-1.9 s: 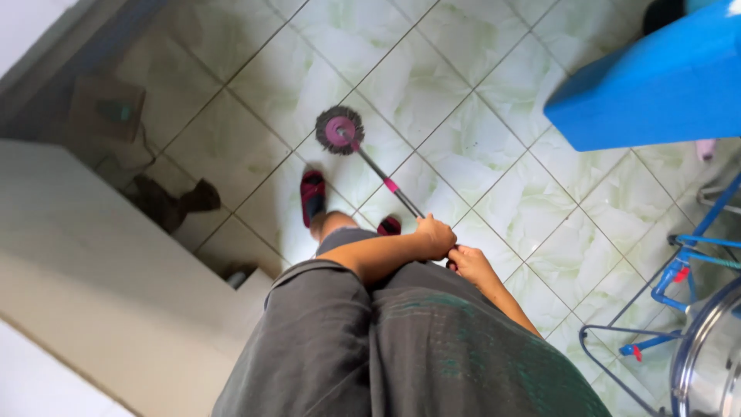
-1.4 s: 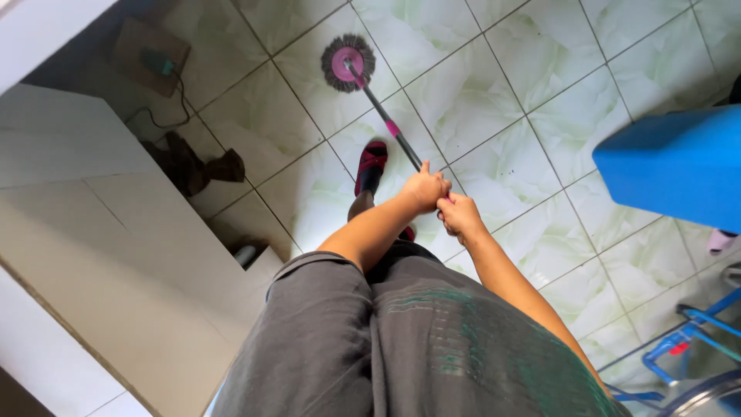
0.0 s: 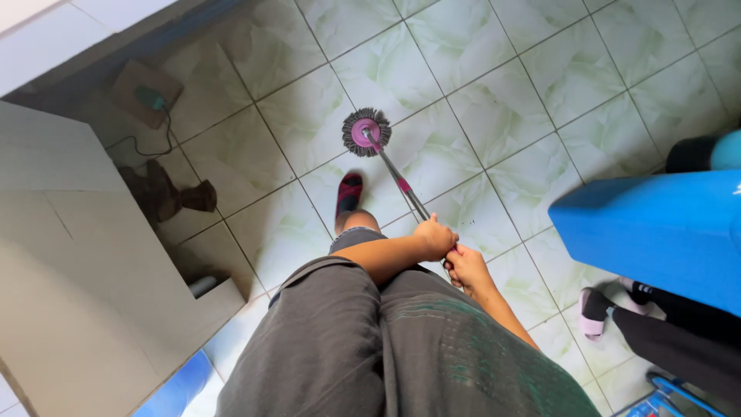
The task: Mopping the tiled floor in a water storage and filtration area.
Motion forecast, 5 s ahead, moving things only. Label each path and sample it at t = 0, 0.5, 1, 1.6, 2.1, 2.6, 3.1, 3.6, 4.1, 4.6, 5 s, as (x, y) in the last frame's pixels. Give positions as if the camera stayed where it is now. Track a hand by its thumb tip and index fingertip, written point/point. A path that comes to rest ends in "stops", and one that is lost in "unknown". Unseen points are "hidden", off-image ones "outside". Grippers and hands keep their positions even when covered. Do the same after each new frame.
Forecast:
pink spin mop with grey handle: (403, 185) (374, 95) (347, 50) (435, 169) (416, 107) (387, 16) (454, 90) (482, 112) (449, 9) (462, 2) (523, 95)
left hand: (444, 250)/(450, 243) (422, 164)/(425, 152) (385, 118)/(389, 112) (474, 244)/(479, 238) (451, 178)/(453, 166) (418, 92)/(423, 80) (498, 161)/(500, 153) (522, 176)/(520, 170) (481, 81)/(484, 72) (500, 77)/(505, 68) (568, 166)/(571, 160)
right hand: (447, 253)/(446, 258) (416, 158)/(415, 157) (380, 106)/(380, 100) (482, 244)/(477, 231) (450, 173)/(450, 155) (415, 72)/(417, 60) (507, 152)/(503, 144) (530, 179)/(525, 156) (487, 59)/(486, 46) (511, 49)/(508, 41) (575, 169)/(567, 157)

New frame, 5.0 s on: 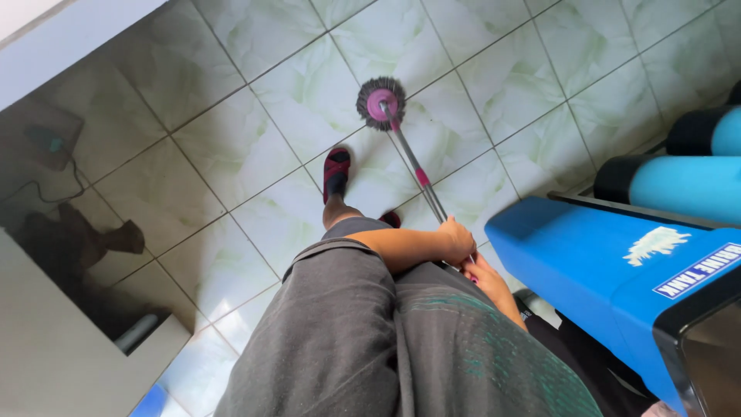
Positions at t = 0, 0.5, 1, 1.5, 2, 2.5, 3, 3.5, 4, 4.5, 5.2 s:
pink spin mop with grey handle: (421, 177) (416, 116) (391, 6) (423, 34) (458, 130) (366, 132) (284, 183) (211, 252) (280, 193) (373, 136) (224, 270)
left hand: (458, 263)/(464, 252) (447, 194)/(452, 178) (408, 101)/(417, 88) (437, 126)/(444, 118) (440, 214)/(446, 207) (310, 193)/(331, 196) (228, 246)/(245, 246) (134, 321)/(148, 314) (209, 247)/(223, 247) (312, 178)/(321, 182) (130, 336)/(149, 334)
right hand: (467, 262)/(464, 243) (451, 194)/(453, 168) (411, 81)/(417, 66) (449, 111)/(451, 95) (449, 209)/(454, 198) (311, 187)/(319, 190) (217, 250)/(228, 243) (125, 329)/(148, 321) (185, 254)/(208, 246) (306, 174)/(314, 173) (141, 347)/(151, 337)

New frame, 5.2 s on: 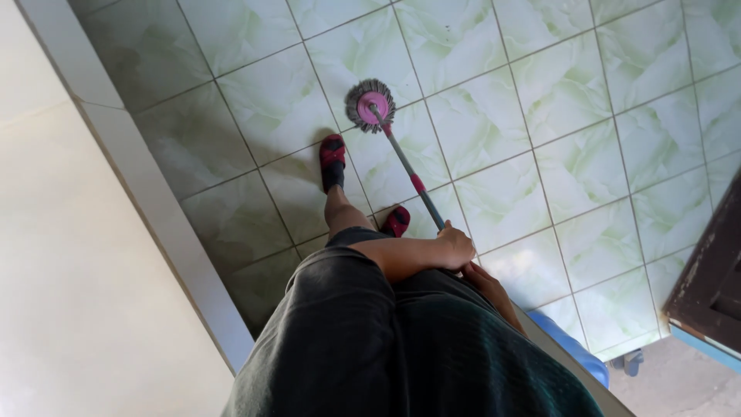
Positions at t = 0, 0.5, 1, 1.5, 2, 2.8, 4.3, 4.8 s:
pink spin mop with grey handle: (417, 183) (382, 101) outside outside (447, 159) outside (506, 65) outside
left hand: (456, 268)/(460, 256) (418, 177)/(419, 169) (342, 31)/(348, 19) (408, 81)/(411, 75) (476, 240)/(479, 238) (435, 47)/(437, 43) (538, 149)/(538, 144) outside
right hand: (470, 265)/(464, 259) (420, 182)/(413, 172) (331, 6)/outside (405, 58)/(401, 59) (496, 241)/(490, 237) (436, 28)/(435, 21) (547, 146)/(544, 143) outside

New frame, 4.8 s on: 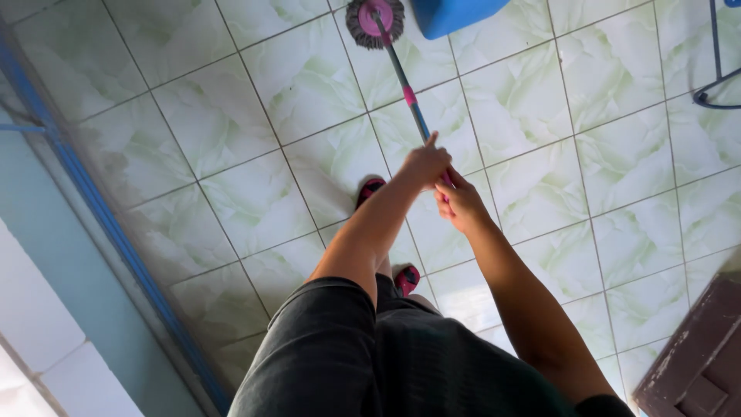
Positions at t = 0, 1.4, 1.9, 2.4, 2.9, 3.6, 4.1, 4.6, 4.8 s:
pink spin mop with grey handle: (409, 96) (362, 207) (252, 61) (280, 164) (315, 260) (207, 129) (196, 145) (256, 270) (245, 261)
left hand: (438, 178)/(443, 165) (405, 284)/(411, 263) (306, 149)/(308, 130) (337, 232)/(336, 224) (363, 332)/(368, 320) (268, 201)/(273, 198) (263, 210)/(268, 204) (309, 341)/(315, 323) (304, 325)/(306, 307)
right hand: (437, 181)/(438, 163) (417, 267)/(411, 294) (299, 130)/(289, 149) (327, 237)/(320, 256) (381, 323)/(371, 337) (264, 195)/(251, 214) (242, 211)/(234, 234) (323, 329)/(316, 349) (306, 320)/(302, 345)

